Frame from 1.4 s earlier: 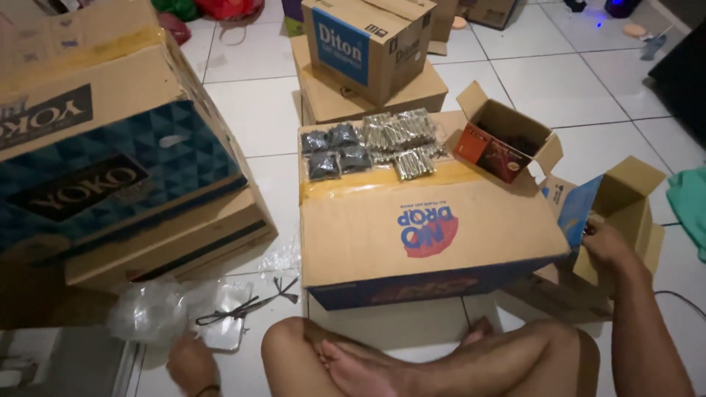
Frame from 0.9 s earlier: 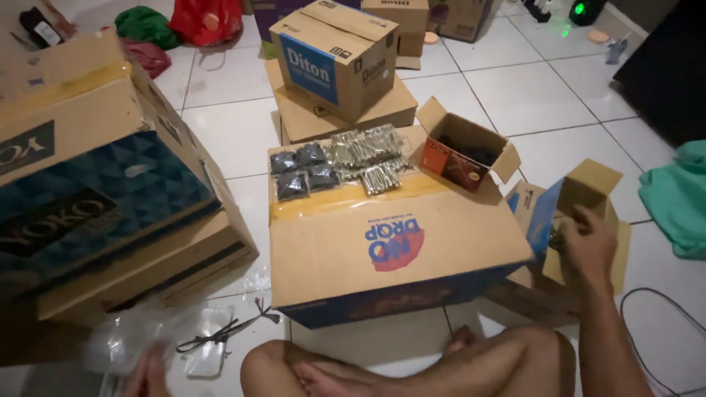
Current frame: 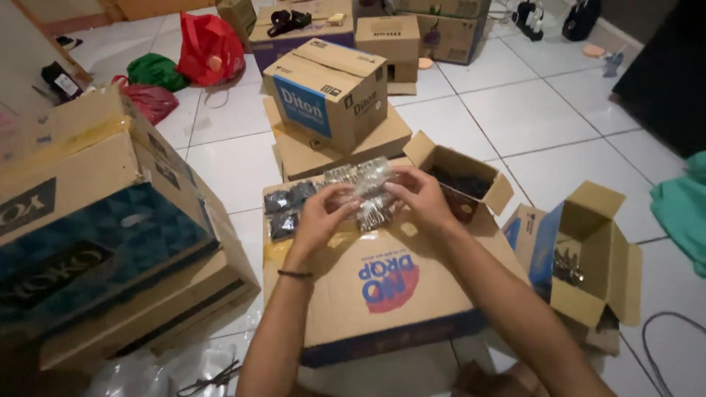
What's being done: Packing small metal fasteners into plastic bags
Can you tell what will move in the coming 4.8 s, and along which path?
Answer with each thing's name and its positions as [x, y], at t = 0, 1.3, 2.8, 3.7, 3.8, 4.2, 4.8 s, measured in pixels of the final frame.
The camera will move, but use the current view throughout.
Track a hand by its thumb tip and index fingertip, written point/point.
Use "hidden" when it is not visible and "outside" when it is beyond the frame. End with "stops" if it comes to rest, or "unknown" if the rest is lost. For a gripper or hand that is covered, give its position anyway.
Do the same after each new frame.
small clear plastic bag: [367, 192] [365, 198] [379, 224] [370, 217] [370, 218] [365, 218] [363, 219]
left hand: [367, 208]/[361, 188] [335, 191]/[348, 192] [372, 220]/[375, 211] [385, 226]/[368, 214] [382, 227]/[367, 214] [383, 230]/[365, 210] [381, 234]/[369, 207]
right hand: [383, 188]/[386, 171] [398, 205]/[382, 180] [376, 257]/[351, 231] [580, 239]/[583, 225] [569, 260]/[567, 236] [536, 261]/[543, 243] [559, 264]/[560, 256]

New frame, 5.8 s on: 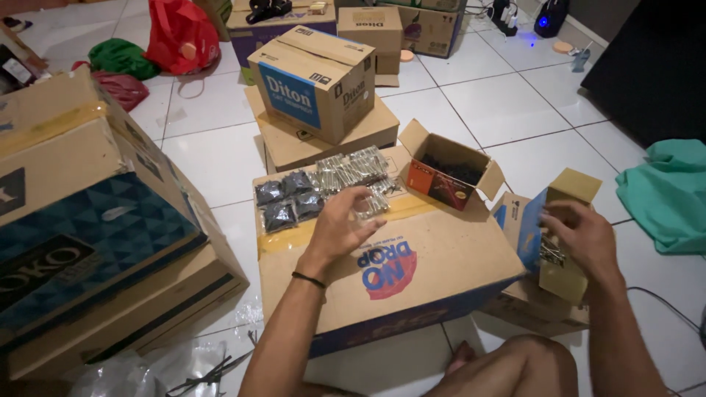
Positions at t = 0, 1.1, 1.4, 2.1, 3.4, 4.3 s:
small clear plastic bag: [367, 206] [348, 202] [349, 200] [355, 202] [383, 145] [412, 153]
left hand: [384, 222]/[372, 196] [371, 211]/[351, 186] [373, 208]/[352, 184] [374, 214]/[357, 189] [399, 174]/[401, 149] [428, 173]/[432, 136]
right hand: [541, 217]/[545, 208] [463, 174]/[455, 169] [455, 180]/[447, 169] [436, 167]/[431, 168] [398, 141]/[396, 141] [433, 139]/[427, 134]

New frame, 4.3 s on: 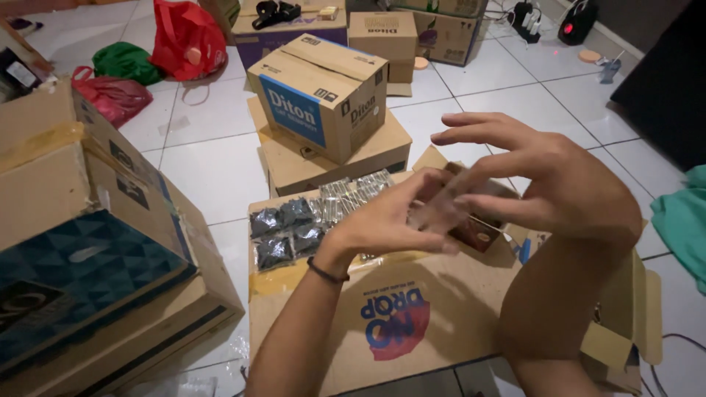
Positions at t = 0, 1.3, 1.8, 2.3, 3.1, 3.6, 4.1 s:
small clear plastic bag: [435, 212] [366, 216] [363, 202] [372, 207] [370, 212] [384, 223] [380, 220]
small red cardboard box of black fasteners: [477, 217] [454, 210] [443, 187] [440, 187] [438, 208] stops
left hand: [457, 248]/[458, 186] [392, 236]/[379, 208] [374, 219]/[361, 196] [381, 226]/[371, 202] [387, 232]/[379, 206] [401, 243]/[395, 213] [409, 249]/[398, 212]
right hand: [464, 204]/[456, 195] [452, 229]/[466, 191] [457, 181]/[462, 172] [455, 183]/[463, 179] [452, 161]/[448, 165] [401, 212]/[400, 209] [389, 230]/[384, 218]

